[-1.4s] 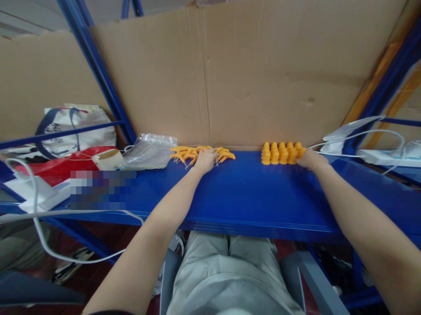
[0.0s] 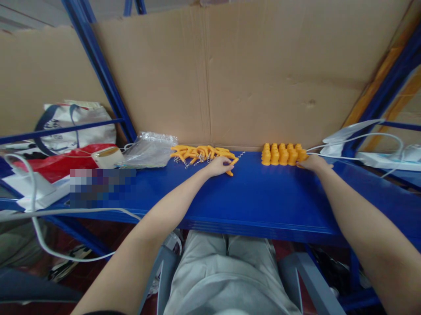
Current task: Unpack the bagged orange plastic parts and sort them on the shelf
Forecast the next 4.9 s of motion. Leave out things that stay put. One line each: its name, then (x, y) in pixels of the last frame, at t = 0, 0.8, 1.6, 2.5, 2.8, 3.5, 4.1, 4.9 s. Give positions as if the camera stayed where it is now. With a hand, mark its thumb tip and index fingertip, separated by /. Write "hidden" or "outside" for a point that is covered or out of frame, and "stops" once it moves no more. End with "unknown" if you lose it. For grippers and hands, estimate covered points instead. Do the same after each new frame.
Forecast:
orange T-handle corkscrew: (232, 164) (230, 168) (225, 156) stops
orange plastic sleeve: (302, 157) (285, 146) (250, 155) (248, 153) (243, 155) stops
left hand: (233, 167)/(231, 169) (225, 171)/(226, 169) (224, 160)/(221, 153) (223, 160)/(221, 154) (224, 160)/(223, 152) (228, 159)/(223, 152) stops
right hand: (293, 161)/(302, 157) (285, 149)/(287, 143) (254, 153)/(248, 152) (252, 154)/(245, 150) (245, 158)/(238, 151) (246, 158)/(244, 151) (244, 151)/(246, 155) (245, 148)/(248, 161)

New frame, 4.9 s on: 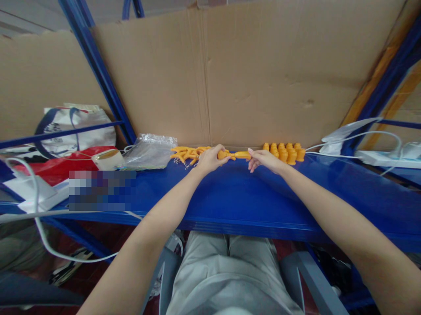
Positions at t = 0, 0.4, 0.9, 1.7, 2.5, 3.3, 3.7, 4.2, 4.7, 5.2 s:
orange T-handle corkscrew: (226, 155) (225, 155) (226, 155) (228, 157) (230, 158) (255, 136) (257, 131) (263, 133) (260, 135) (254, 135)
orange plastic sleeve: (243, 155) (242, 155) (243, 155) (245, 158) (244, 160) (253, 152) (256, 146) (260, 147) (260, 148) (256, 148)
left hand: (228, 157)/(223, 152) (228, 157)/(223, 152) (228, 157)/(224, 152) (230, 159)/(227, 154) (233, 160)/(231, 155) (226, 156)/(230, 146) (226, 156)/(230, 148) stops
right hand: (244, 148)/(247, 161) (243, 157)/(243, 153) (244, 147)/(247, 161) (238, 160)/(241, 158) (238, 161)/(237, 160) (251, 145)/(253, 148) (254, 139)/(255, 140) (260, 140)/(262, 139) (258, 142)/(263, 141) (254, 142)/(256, 140)

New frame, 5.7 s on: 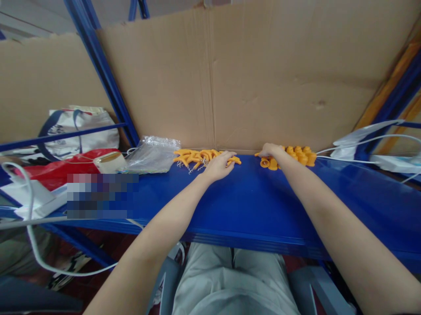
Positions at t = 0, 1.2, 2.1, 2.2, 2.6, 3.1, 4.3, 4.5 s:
orange T-handle corkscrew: hidden (227, 161) (232, 161) (233, 164) (233, 163) (235, 161) stops
orange plastic sleeve: (273, 164) (272, 163) (257, 167) (256, 165) (258, 162) (253, 162) (251, 158) (250, 159)
left hand: (232, 162)/(236, 155) (227, 164)/(229, 161) (228, 166)/(230, 163) (228, 166)/(229, 163) (227, 166)/(227, 162) (232, 163)/(233, 160) (232, 162)/(232, 157) (232, 162)/(231, 157)
right hand: (257, 156)/(260, 154) (266, 161)/(273, 160) (258, 169)/(256, 166) (257, 168)/(255, 164) (261, 165)/(257, 160) (253, 164)/(248, 159) (254, 158)/(255, 160) (253, 155)/(257, 164)

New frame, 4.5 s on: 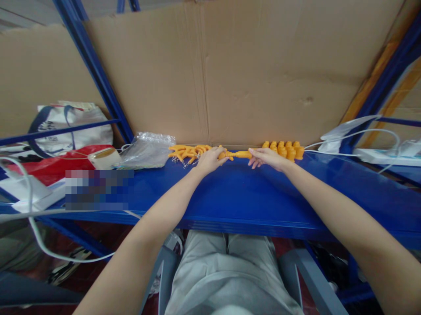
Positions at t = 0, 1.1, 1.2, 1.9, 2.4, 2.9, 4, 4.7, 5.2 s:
orange T-handle corkscrew: (226, 154) (227, 155) (227, 155) (227, 155) (227, 155) (226, 155) (226, 153) (249, 147) (249, 146)
orange plastic sleeve: (243, 154) (244, 155) (244, 156) (244, 155) (244, 155) (243, 155) (241, 153) (255, 153) (252, 152)
left hand: (226, 157)/(225, 152) (228, 158)/(225, 152) (228, 158)/(225, 152) (228, 157)/(225, 152) (229, 157)/(225, 151) (229, 156)/(225, 151) (227, 154)/(224, 147) (221, 163)/(225, 161) (222, 164)/(225, 162)
right hand: (245, 149)/(249, 159) (245, 147)/(248, 162) (245, 147)/(247, 163) (245, 151)/(246, 157) (244, 148)/(247, 157) (244, 145)/(246, 155) (245, 158)/(242, 148) (253, 153)/(258, 151) (248, 150)/(254, 149)

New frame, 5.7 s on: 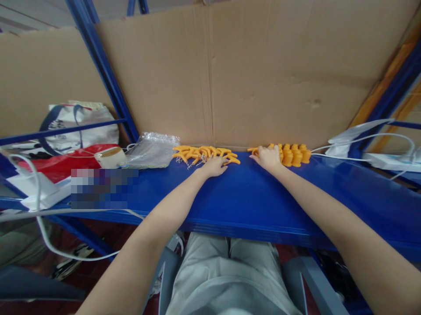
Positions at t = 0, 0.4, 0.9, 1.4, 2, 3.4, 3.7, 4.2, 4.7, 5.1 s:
orange plastic sleeve: hidden (279, 155) (279, 155) (279, 155) hidden (259, 160) (257, 160) (250, 162) stops
right hand: (251, 155)/(258, 152) (253, 159)/(256, 153) (254, 159)/(256, 156) (256, 159)/(256, 156) (257, 151)/(259, 149) (258, 165)/(257, 159) (257, 163)/(253, 158) (249, 164)/(242, 158) (251, 165)/(247, 154) (249, 154)/(249, 159)

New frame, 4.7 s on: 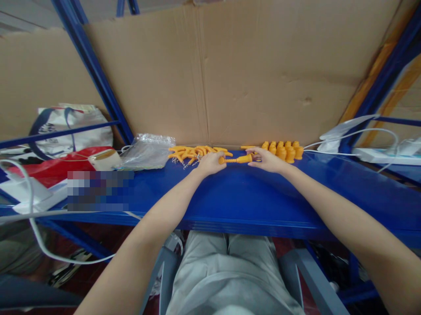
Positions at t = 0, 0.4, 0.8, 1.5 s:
right hand: (246, 163)/(242, 153) (244, 153)/(244, 157) (247, 159)/(247, 154) (246, 158)/(247, 155)

